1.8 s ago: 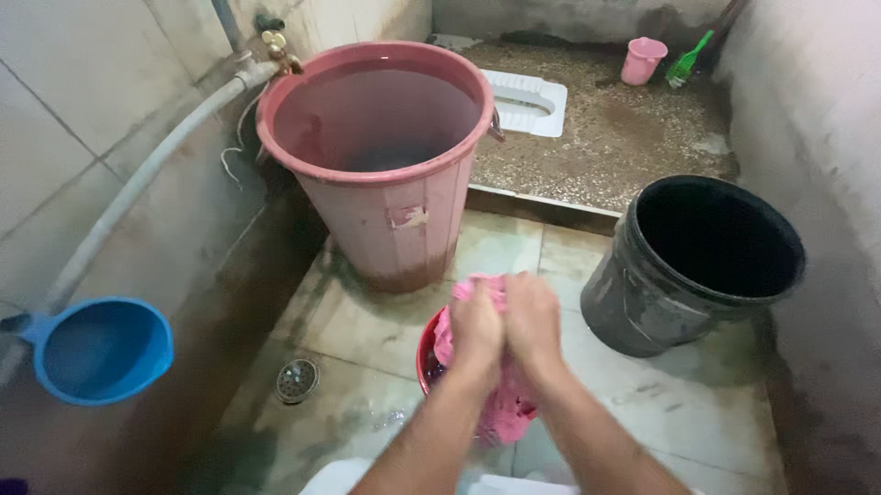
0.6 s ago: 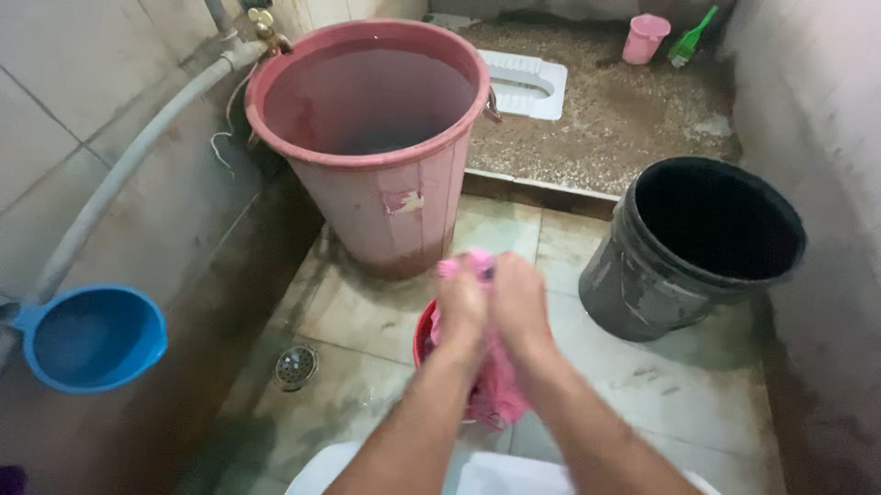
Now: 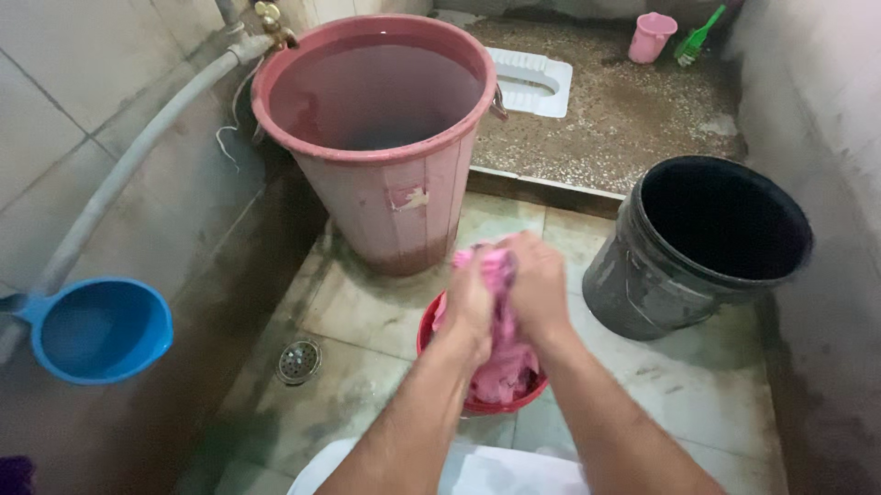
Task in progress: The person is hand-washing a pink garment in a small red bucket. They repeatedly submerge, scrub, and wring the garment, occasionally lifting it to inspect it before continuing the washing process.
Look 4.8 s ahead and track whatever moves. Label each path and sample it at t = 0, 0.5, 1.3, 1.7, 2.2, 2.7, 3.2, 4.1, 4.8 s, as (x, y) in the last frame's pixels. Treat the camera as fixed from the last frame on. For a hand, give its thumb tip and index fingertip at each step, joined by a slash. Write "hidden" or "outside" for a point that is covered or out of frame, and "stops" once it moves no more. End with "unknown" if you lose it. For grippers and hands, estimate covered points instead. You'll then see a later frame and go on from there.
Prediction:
pink printed garment: (501, 337) (503, 293) (526, 305) (533, 284) (476, 301) (540, 314) (507, 329) (508, 339) (478, 329)
left hand: (484, 245)/(499, 250) (436, 225)/(442, 219) (503, 335)/(507, 293) (472, 288)/(478, 281) (466, 217)/(476, 212) (504, 318)/(501, 300) (460, 236)/(479, 245) (481, 260)/(506, 269) (448, 235)/(468, 252)
right hand: (513, 250)/(497, 262) (616, 209)/(617, 225) (558, 234)/(559, 230) (614, 218)/(619, 190) (493, 336)/(496, 255) (616, 233)/(592, 212) (507, 254)/(498, 279) (517, 261)/(509, 279) (495, 277)/(492, 287)

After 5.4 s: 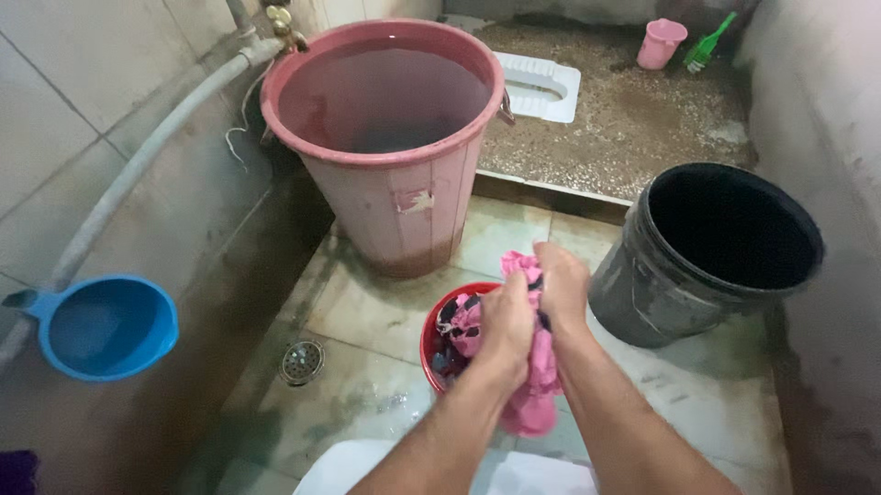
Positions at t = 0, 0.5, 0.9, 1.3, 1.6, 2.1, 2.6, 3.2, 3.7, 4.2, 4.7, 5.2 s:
pink printed garment: (537, 344) (510, 346) (536, 336) (536, 337) (540, 337) (536, 334) (533, 335) (498, 335) (482, 332) (492, 335) (495, 327) (509, 304)
left hand: (517, 275)/(540, 296) (488, 253)/(506, 278) (509, 265)/(528, 284) (519, 266)/(532, 289) (515, 270)/(538, 296) (514, 264)/(531, 276) (508, 273)/(528, 295) (479, 249)/(486, 261) (469, 240)/(486, 252) (479, 251)/(489, 264) (460, 237)/(474, 249) (498, 203)/(514, 207)
right hand: (532, 253)/(528, 257) (517, 264)/(510, 280) (531, 254)/(529, 268) (537, 252)/(532, 267) (532, 254)/(530, 256) (529, 250)/(520, 259) (543, 228)/(534, 256) (518, 274)/(509, 290) (496, 284)/(495, 310) (504, 267)/(500, 295) (515, 270)/(501, 286) (580, 225)/(548, 223)

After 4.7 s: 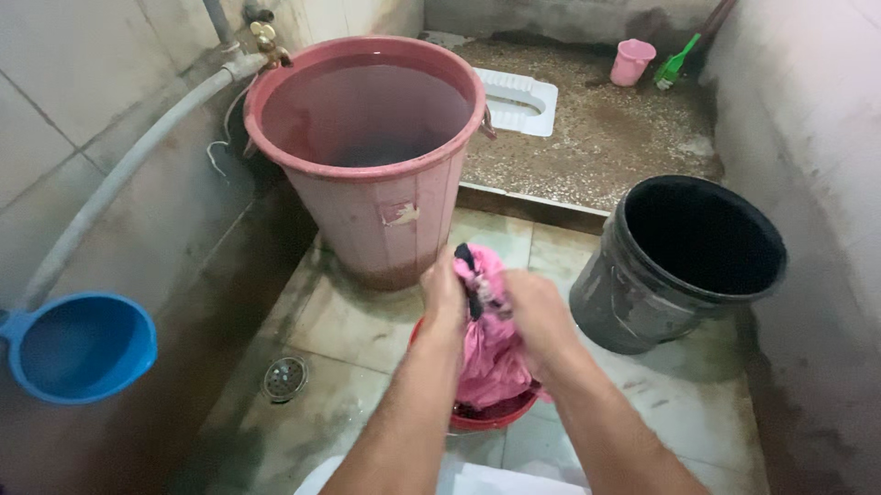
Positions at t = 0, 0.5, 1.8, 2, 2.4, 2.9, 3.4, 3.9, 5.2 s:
pink printed garment: (489, 334) (501, 310) (556, 274) (554, 277) (505, 322) (510, 295) (521, 288) (548, 301) (479, 311)
left hand: (453, 247)/(467, 258) (489, 213)/(504, 217) (484, 246)/(484, 241) (488, 236)/(484, 223) (454, 244)/(474, 258) (420, 231)/(438, 244) (438, 229)/(437, 231) (516, 351)/(511, 332) (462, 273)/(487, 283)
right hand: (507, 278)/(493, 294) (568, 233)/(538, 231) (684, 230)/(674, 201) (694, 224)/(691, 205) (538, 271)/(528, 273) (622, 232)/(616, 231) (662, 237)/(627, 214) (730, 225)/(703, 200) (493, 276)/(490, 295)

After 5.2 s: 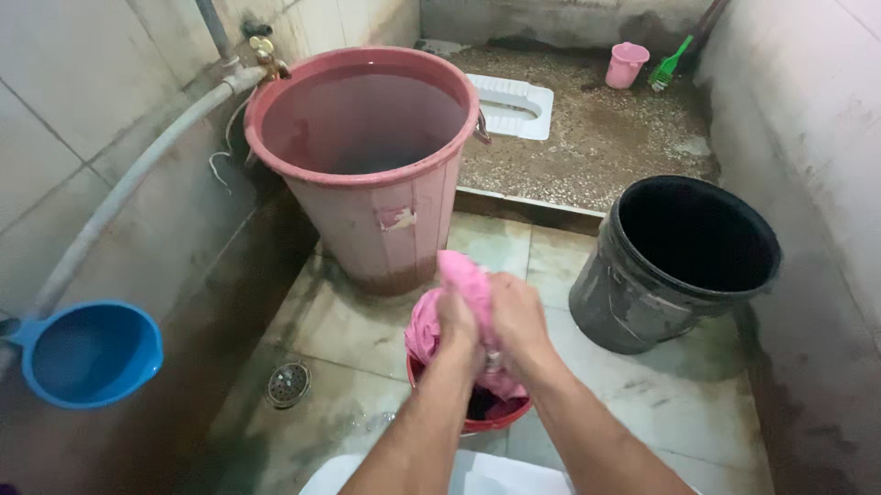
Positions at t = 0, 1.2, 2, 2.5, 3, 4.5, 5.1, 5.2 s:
pink printed garment: (475, 313) (456, 300) (481, 308) (463, 299) (484, 320) (505, 326) (492, 323) (464, 317)
left hand: (458, 276)/(483, 286) (445, 269)/(480, 268) (480, 268)/(499, 282) (445, 254)/(461, 260) (431, 249)/(471, 253) (493, 279)/(514, 290) (472, 276)/(497, 286) (439, 264)/(458, 271)
right hand: (488, 278)/(486, 297) (486, 285)/(481, 284) (497, 281)/(488, 283) (478, 292)/(469, 297) (519, 247)/(495, 273) (514, 254)/(508, 265) (497, 275)/(490, 275) (474, 284)/(469, 290)

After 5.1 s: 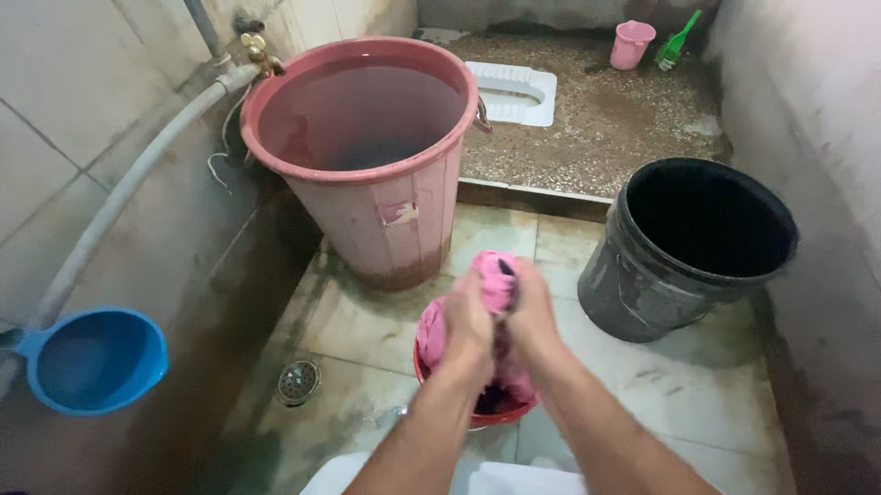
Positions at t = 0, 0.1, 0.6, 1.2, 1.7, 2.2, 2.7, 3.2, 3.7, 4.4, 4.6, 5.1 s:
pink printed garment: (496, 316) (466, 311) (458, 311) (517, 311) (511, 310) (485, 312) (452, 310) (474, 300) (498, 309) (476, 306) (492, 312) (467, 314)
left hand: (474, 268)/(500, 277) (439, 257)/(459, 263) (446, 259)/(473, 265) (501, 280)/(521, 292) (485, 274)/(514, 283) (455, 258)/(479, 256) (425, 249)/(454, 250) (451, 267)/(479, 269) (471, 262)/(496, 259) (468, 259)/(488, 259) (481, 264)/(499, 273) (434, 252)/(460, 266)
right hand: (500, 267)/(492, 266) (476, 277)/(471, 283) (464, 284)/(456, 283) (520, 245)/(515, 244) (509, 247)/(506, 254) (491, 262)/(485, 266) (472, 283)/(467, 285) (484, 271)/(485, 278) (505, 248)/(502, 257) (491, 256)/(491, 268) (511, 254)/(500, 268) (471, 283)/(468, 298)

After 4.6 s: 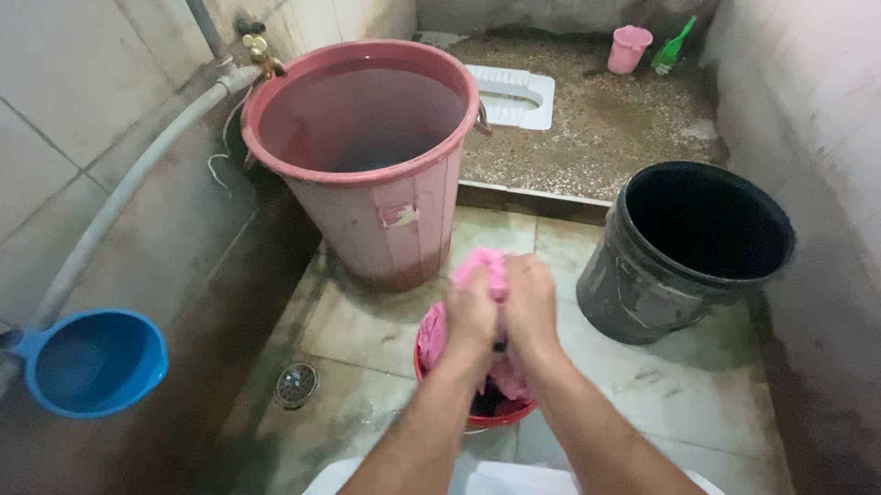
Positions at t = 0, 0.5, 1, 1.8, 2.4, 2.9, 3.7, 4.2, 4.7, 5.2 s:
pink printed garment: (493, 313) (468, 315) (492, 321) (507, 329) (526, 308) (532, 278) (527, 284) (492, 332) (528, 325) (532, 326)
left hand: (483, 266)/(500, 274) (436, 254)/(462, 268) (460, 243)/(477, 255) (509, 255)/(523, 266) (475, 330)/(490, 314) (439, 214)/(464, 203) (389, 214)/(415, 198) (440, 251)/(475, 260) (472, 317)/(473, 313) (503, 289)/(490, 298)
right hand: (512, 256)/(502, 270) (473, 284)/(470, 299) (514, 259)/(519, 280) (525, 291)/(516, 271) (550, 255)/(541, 231) (655, 216)/(636, 202) (675, 235)/(652, 207) (519, 326)/(529, 280) (594, 232)/(580, 229) (589, 231)/(575, 223)

